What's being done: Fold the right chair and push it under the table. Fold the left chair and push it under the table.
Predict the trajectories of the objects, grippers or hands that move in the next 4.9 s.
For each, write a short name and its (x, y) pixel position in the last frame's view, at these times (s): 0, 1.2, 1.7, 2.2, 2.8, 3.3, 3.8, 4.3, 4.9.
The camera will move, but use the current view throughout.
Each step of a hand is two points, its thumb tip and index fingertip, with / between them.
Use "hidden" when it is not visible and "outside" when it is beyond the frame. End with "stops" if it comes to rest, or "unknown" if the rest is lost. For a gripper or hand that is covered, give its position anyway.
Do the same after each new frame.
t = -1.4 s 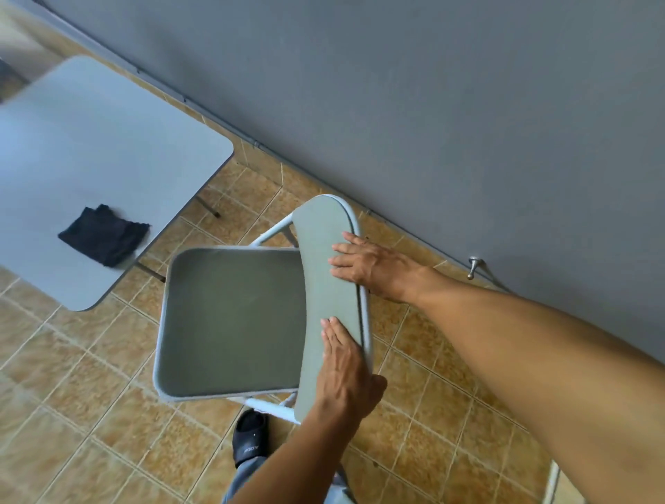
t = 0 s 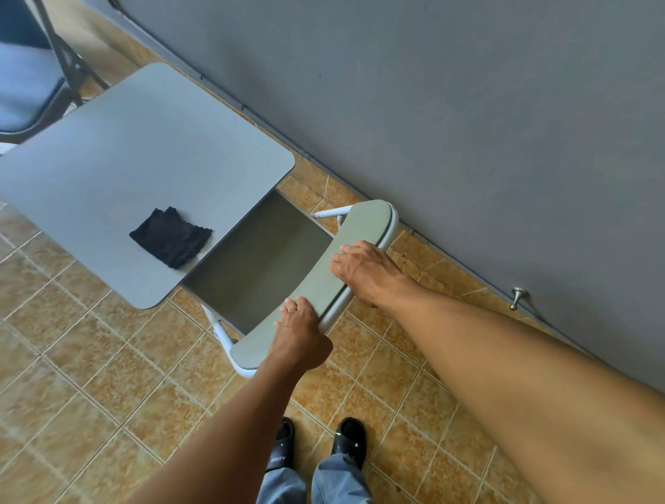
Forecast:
gray-green folding chair: (291, 275) (233, 187) stops
left hand: (315, 340)/(302, 306) (294, 303)/(266, 263) (33, 192)/(63, 178) outside outside outside outside outside outside
right hand: (353, 263)/(335, 264) (331, 287)/(303, 257) (87, 239)/(91, 213) outside outside outside outside outside outside

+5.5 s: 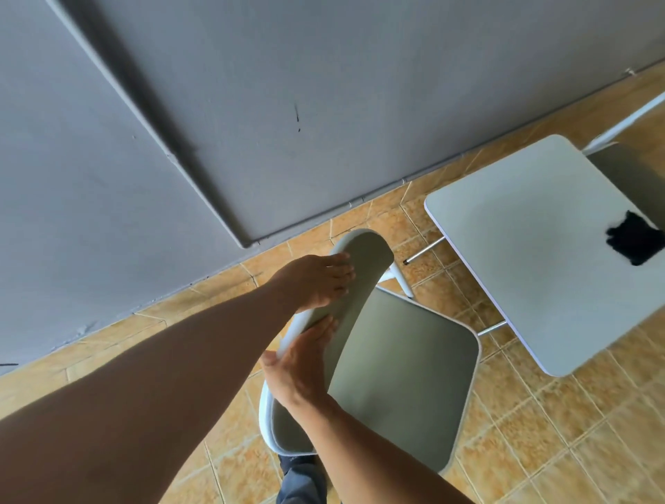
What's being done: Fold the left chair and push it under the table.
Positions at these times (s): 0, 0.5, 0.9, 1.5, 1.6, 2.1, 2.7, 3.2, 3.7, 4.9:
gray-green folding chair: (369, 353) (403, 351) (425, 351) (435, 345) (437, 342) (442, 337) (447, 333) (456, 336) (459, 331) outside
left hand: (327, 272)/(343, 252) (321, 308)/(337, 291) (377, 348)/(380, 326) (385, 332)/(412, 312) (385, 329)/(411, 309) (399, 320)/(423, 300) (399, 317)/(433, 298) (411, 320)/(435, 304) (412, 336)/(428, 317) (464, 310)/(482, 288)
right hand: (266, 346)/(330, 321) (330, 383)/(365, 323) (402, 417)/(419, 348) (417, 423)/(433, 360) (421, 418)/(435, 357) (440, 400)/(455, 344) (448, 388)/(465, 332) (458, 395)/(474, 338) (477, 385)/(487, 338) (531, 388)/(531, 331)

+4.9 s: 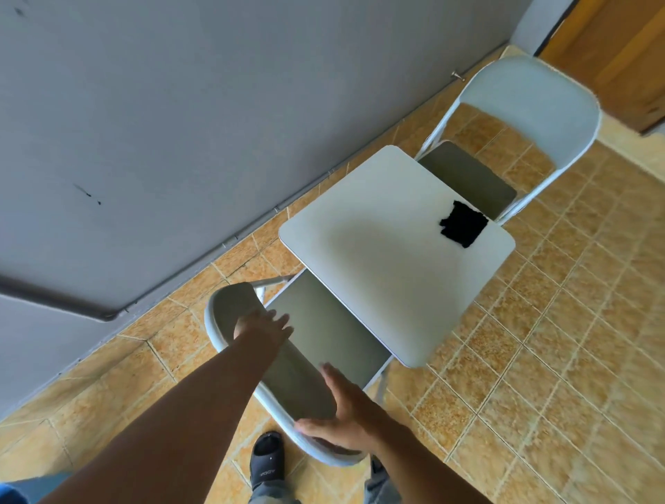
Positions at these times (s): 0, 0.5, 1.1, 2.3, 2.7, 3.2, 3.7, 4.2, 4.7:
left hand: (269, 351)/(293, 320) (506, 298)/(496, 262) (642, 202)/(616, 178) outside/(642, 75) (632, 76)/(594, 80) (601, 82)/(553, 105) (583, 102)/(553, 117) (598, 106)/(569, 124) (594, 117)/(558, 133)
right hand: (298, 422)/(322, 357) (551, 310)/(548, 274) outside outside (643, 50)/(616, 38) (565, 62)/(543, 67) (530, 65)/(515, 79) (537, 75)/(526, 89) (532, 84)/(521, 97)

